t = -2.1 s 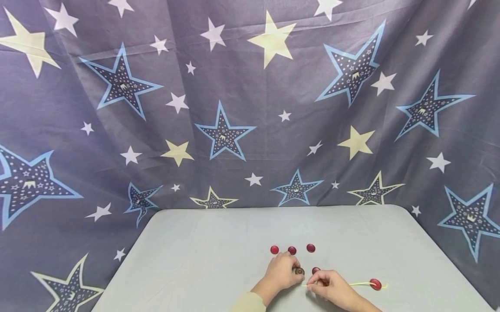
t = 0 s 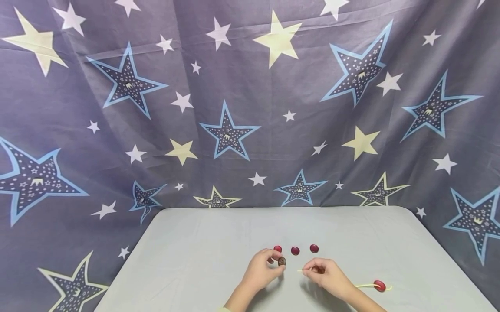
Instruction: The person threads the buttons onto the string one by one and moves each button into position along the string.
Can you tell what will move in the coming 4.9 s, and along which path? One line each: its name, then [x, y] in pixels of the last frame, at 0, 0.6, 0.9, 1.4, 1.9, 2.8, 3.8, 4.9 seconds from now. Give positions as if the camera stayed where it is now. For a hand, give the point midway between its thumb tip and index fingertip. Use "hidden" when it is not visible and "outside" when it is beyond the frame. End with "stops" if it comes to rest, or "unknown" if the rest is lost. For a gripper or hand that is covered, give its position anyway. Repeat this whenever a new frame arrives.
brown button: [282, 262] [280, 261] [281, 261] [284, 261] [287, 262] [289, 263] stops
yellow string: [359, 286] [357, 284] [353, 281] [349, 280] [347, 279] stops

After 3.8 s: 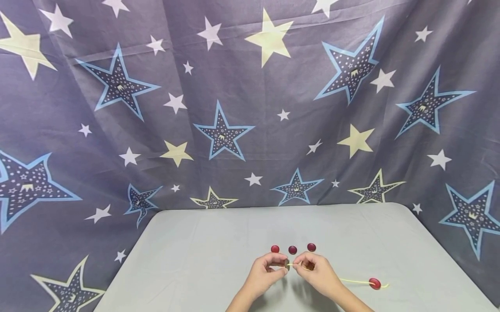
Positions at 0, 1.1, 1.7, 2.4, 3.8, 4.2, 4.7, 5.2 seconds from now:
brown button: [287, 264] [288, 265] [289, 265] [291, 268] [292, 269] [293, 270] [293, 274] [297, 275]
yellow string: [342, 279] [341, 279] [343, 282] [345, 283] [346, 283] [351, 284] [353, 284] [357, 283]
right hand: [288, 264] [286, 266] [286, 266] [288, 266] [287, 268] [287, 270] [287, 274] [292, 275]

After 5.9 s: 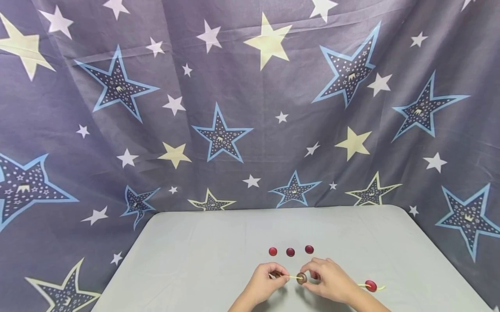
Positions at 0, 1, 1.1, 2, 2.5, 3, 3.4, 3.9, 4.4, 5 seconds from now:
brown button: [301, 278] [320, 281] [322, 281] [333, 282] [339, 283] [345, 282] [350, 283] [354, 282] [358, 281] [363, 283]
yellow string: [294, 276] [310, 280] [311, 280] [320, 281] [323, 282] [326, 281] stops
right hand: [296, 278] [314, 280] [316, 280] [327, 283] [334, 285] [340, 284] [344, 284] [347, 282] [351, 282] [356, 284]

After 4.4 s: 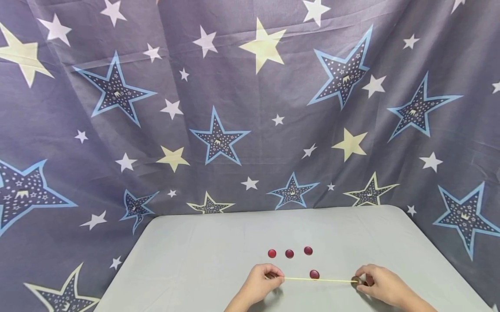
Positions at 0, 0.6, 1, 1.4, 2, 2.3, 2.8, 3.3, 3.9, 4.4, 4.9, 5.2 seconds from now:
yellow string: [326, 280] [326, 280] [326, 279] [326, 281] [327, 283] [327, 285] [327, 285] [327, 285] [327, 285] [327, 286] [323, 285] [315, 283]
right hand: [350, 283] [355, 284] [356, 285] [357, 285] [355, 271] [346, 267] [332, 263] [323, 263] [313, 264] [306, 266] [298, 269] [294, 270]

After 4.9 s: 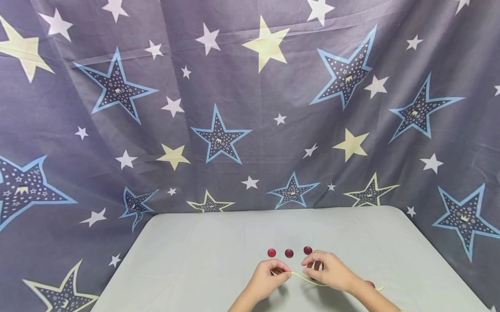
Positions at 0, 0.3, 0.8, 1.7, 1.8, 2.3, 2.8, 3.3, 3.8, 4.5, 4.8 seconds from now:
yellow string: [323, 285] [315, 283] [293, 274] [293, 273] [294, 273] [328, 287] [332, 288] stops
left hand: [285, 272] [285, 272] [285, 272] [287, 274] [287, 273] [288, 272] [301, 274] [309, 274] stops
right hand: [298, 268] [294, 270] [289, 272] [289, 275] [290, 274] [298, 270] [304, 265] stops

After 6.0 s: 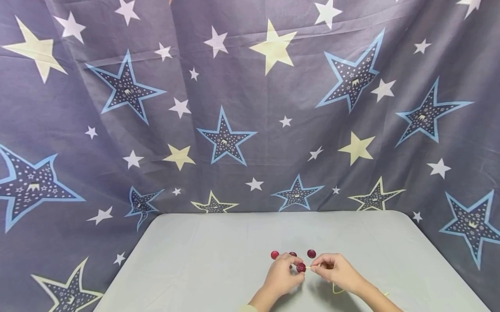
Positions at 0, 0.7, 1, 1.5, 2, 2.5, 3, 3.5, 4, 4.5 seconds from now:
yellow string: [334, 292] [334, 292] [334, 291] [334, 291] [334, 289] [303, 263] [301, 263] stops
right hand: [306, 267] [306, 266] [304, 266] [304, 266] [302, 265] [300, 263] [298, 263] [296, 264] stops

